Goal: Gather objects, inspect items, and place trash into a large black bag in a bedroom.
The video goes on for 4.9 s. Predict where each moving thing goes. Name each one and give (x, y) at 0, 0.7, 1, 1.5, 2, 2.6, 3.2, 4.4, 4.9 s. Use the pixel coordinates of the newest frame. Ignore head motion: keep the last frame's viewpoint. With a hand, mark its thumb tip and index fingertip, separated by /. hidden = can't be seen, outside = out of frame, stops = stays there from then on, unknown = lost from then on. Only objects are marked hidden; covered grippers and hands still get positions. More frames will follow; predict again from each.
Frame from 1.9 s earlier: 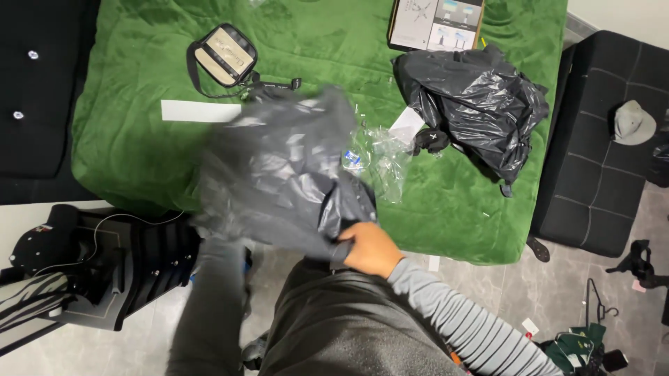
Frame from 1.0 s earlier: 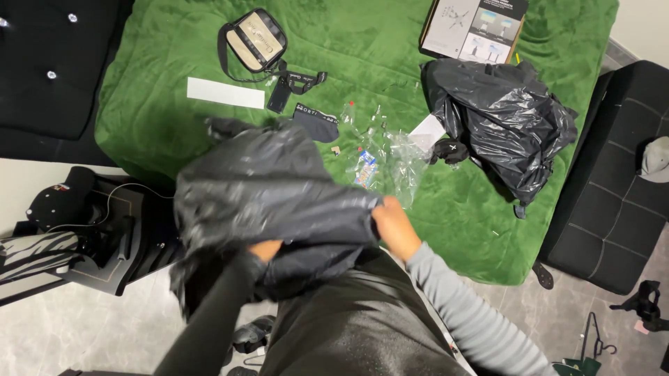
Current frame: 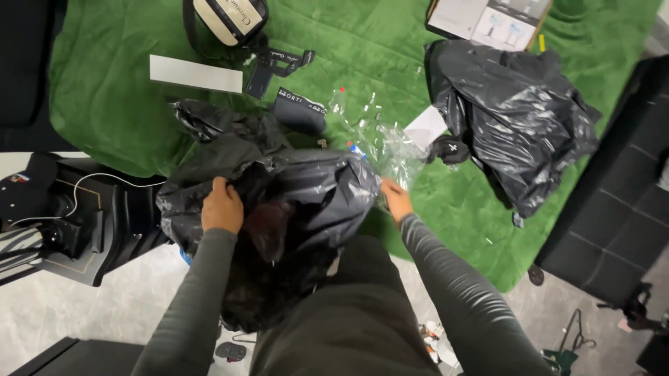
large black trash bag: (263, 214) (314, 173) (325, 173) (325, 173) (325, 173) (309, 175) (305, 159) stops
crumpled clear plastic bag: (399, 157) (407, 156) (479, 150) (437, 228) (379, 233) (303, 225) hidden hidden hidden
folded white paper leaflet: (424, 127) (424, 127) (424, 127) (424, 127) (424, 127) (424, 127) (424, 127) (361, 121) (280, 75)
left hand: (233, 186)/(226, 183) (384, 193)/(380, 187) (470, 204)/(461, 138) (436, 256)/(449, 241) (364, 243)/(370, 226) (279, 221)/(284, 214) (262, 168)/(287, 136) (362, 150)/(352, 132) (287, 99)/(284, 91)
right hand: (383, 182)/(381, 179) (416, 182)/(419, 181) (501, 178)/(514, 165) (456, 252)/(440, 219) (382, 247)/(378, 227) (315, 228)/(309, 221) (306, 195)/(297, 193) (379, 155)/(377, 149) (364, 161)/(367, 149)

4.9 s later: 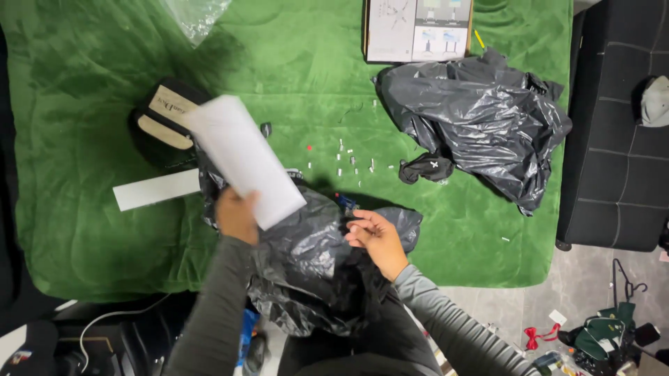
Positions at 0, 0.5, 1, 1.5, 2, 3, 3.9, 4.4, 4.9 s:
large black trash bag: (308, 261) (308, 261) (308, 261) (308, 261) (308, 261) (301, 233) outside outside outside
folded white paper leaflet: (244, 160) (214, 92) stops
printed cardboard product box: (417, 29) (417, 29) (420, 56) (375, 45) (440, 153) (457, 303) outside outside hidden
left hand: (257, 195)/(252, 187) (278, 172)/(270, 162) (282, 169)/(277, 160) (308, 154)/(290, 138) (371, 209)/(351, 186) (336, 267)/(333, 262) outside outside outside
right hand: (356, 229)/(354, 214) (375, 109)/(370, 114) (387, 50)/(383, 60) (376, 111)/(367, 106) (428, 235)/(426, 210) (519, 335)/(513, 298) (319, 351)/(318, 334) (252, 332)/(231, 337) outside

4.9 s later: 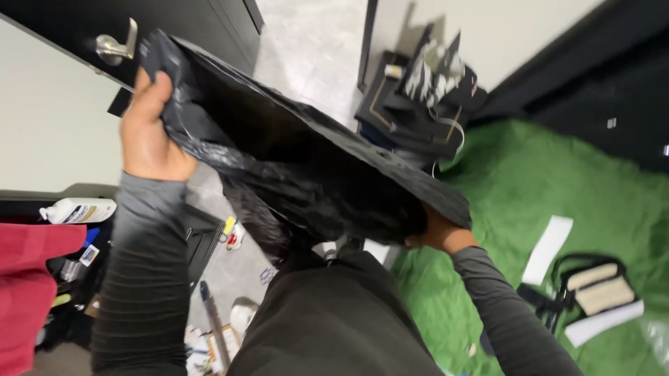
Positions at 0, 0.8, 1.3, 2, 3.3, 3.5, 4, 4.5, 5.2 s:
large black trash bag: (308, 162) (275, 24) outside outside outside outside outside outside outside
left hand: (156, 74)/(159, 39) outside outside outside outside outside outside outside outside
right hand: (406, 238)/(413, 188) (336, 25)/(336, 18) outside outside outside outside outside outside outside

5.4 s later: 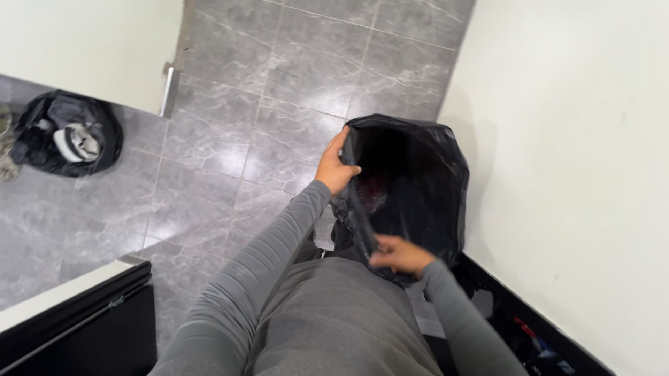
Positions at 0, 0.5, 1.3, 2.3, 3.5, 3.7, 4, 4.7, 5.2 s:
large black trash bag: (402, 193) (379, 201) (379, 195) (390, 212) (375, 195) (379, 206) (340, 205) (292, 171) hidden
left hand: (357, 171)/(347, 126) (322, 183)/(330, 158) (341, 221)/(330, 221) (351, 149)/(356, 156) (312, 148)/(302, 133) (314, 183)/(298, 149) (275, 221)/(258, 201) (132, 275)/(131, 274) (79, 245)/(83, 247)
right hand: (376, 252)/(371, 231) (413, 234)/(450, 230) (385, 167)/(413, 136) (379, 225)/(432, 217) (458, 225)/(450, 225) (437, 244)/(446, 248) (391, 221)/(409, 215) (315, 178)/(326, 176) (76, 137)/(88, 136)

